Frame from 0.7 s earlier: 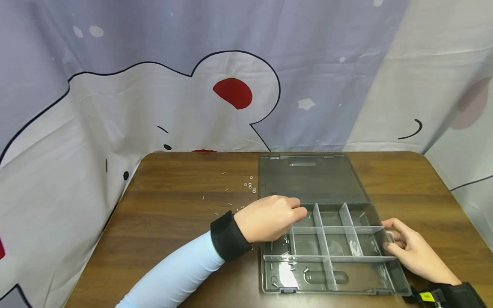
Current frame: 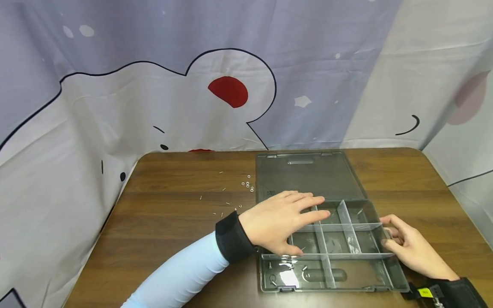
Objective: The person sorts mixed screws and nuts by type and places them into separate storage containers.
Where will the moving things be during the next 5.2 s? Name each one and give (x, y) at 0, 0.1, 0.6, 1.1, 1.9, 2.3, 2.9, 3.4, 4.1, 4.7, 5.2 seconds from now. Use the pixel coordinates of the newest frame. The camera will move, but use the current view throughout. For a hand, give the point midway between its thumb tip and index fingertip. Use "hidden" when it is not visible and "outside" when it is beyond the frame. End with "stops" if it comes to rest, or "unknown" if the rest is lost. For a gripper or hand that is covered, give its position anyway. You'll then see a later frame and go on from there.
left hand: (311, 233) (302, 230) (273, 234) (272, 235) (277, 239) stops

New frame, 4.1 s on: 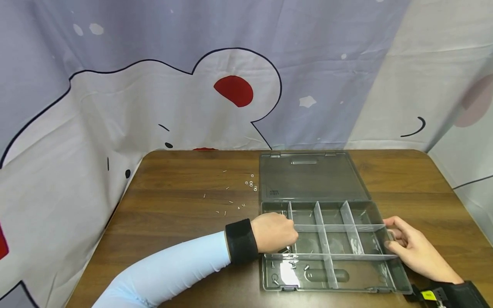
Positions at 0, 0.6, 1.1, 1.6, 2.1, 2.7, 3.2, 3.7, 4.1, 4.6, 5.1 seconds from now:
small silver screw: hidden hidden hidden hidden hidden (321, 233) (332, 233) (320, 243) (311, 250) stops
left hand: (280, 235) (279, 236) (279, 236) (279, 238) (279, 238) (302, 231) (315, 229) (316, 237) (272, 215) (219, 195) (204, 198)

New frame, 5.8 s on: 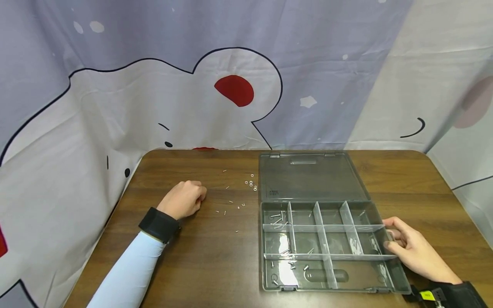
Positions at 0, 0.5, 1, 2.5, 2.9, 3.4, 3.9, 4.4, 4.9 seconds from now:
small silver screw: (203, 198) (212, 196) (258, 189) hidden hidden hidden hidden hidden hidden
small silver screw: (224, 170) (224, 170) (224, 170) hidden hidden (225, 174) (224, 176) (255, 177) (298, 194)
left hand: (198, 198) (206, 198) (247, 191) (240, 173) (228, 170) (222, 175) (218, 182) (248, 178) (288, 195)

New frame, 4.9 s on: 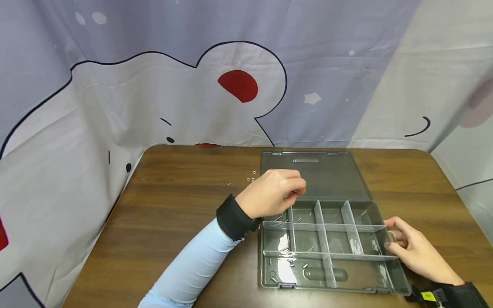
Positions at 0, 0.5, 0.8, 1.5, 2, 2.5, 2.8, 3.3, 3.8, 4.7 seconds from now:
small silver screw: (300, 192) (315, 206) (313, 209) (310, 214) stops
small silver screw: (229, 183) (229, 183) (229, 183) hidden hidden (232, 180) (235, 180) (277, 182) (299, 200) (307, 204)
left hand: (291, 192) (305, 204) (320, 212) (276, 177) (231, 179) (227, 181) (230, 181) (268, 182) (291, 199) (296, 203)

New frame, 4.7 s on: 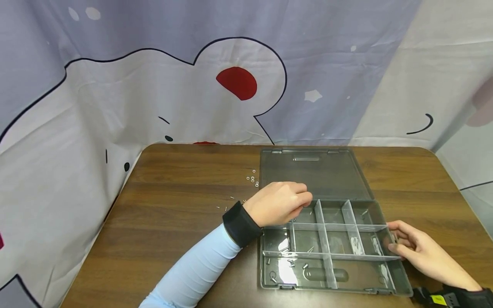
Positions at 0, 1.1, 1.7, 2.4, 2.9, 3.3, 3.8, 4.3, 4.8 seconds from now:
small silver screw: (226, 208) (226, 208) (226, 208) (227, 209) (233, 206) (260, 201) (302, 204) (316, 206) (314, 205)
left hand: (296, 203) (247, 196) (220, 207) (226, 210) (228, 208) (252, 202) (290, 204) (304, 206) (309, 207)

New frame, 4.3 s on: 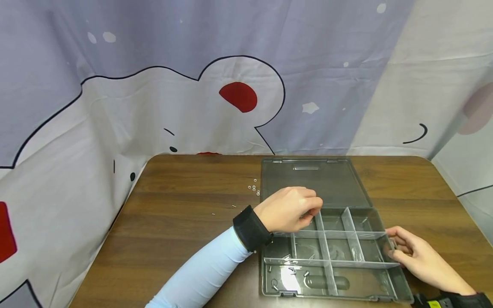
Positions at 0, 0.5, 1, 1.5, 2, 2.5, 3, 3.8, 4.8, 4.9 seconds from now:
small silver screw: (315, 212) (314, 212) (307, 217) (301, 223) stops
small silver screw: (233, 206) (233, 206) (233, 206) (234, 207) (235, 207) (235, 207) (245, 202) (306, 209) hidden hidden
left hand: (303, 211) (308, 212) (304, 217) (260, 205) (235, 207) (233, 207) (237, 203) (292, 208) (316, 221) (311, 221)

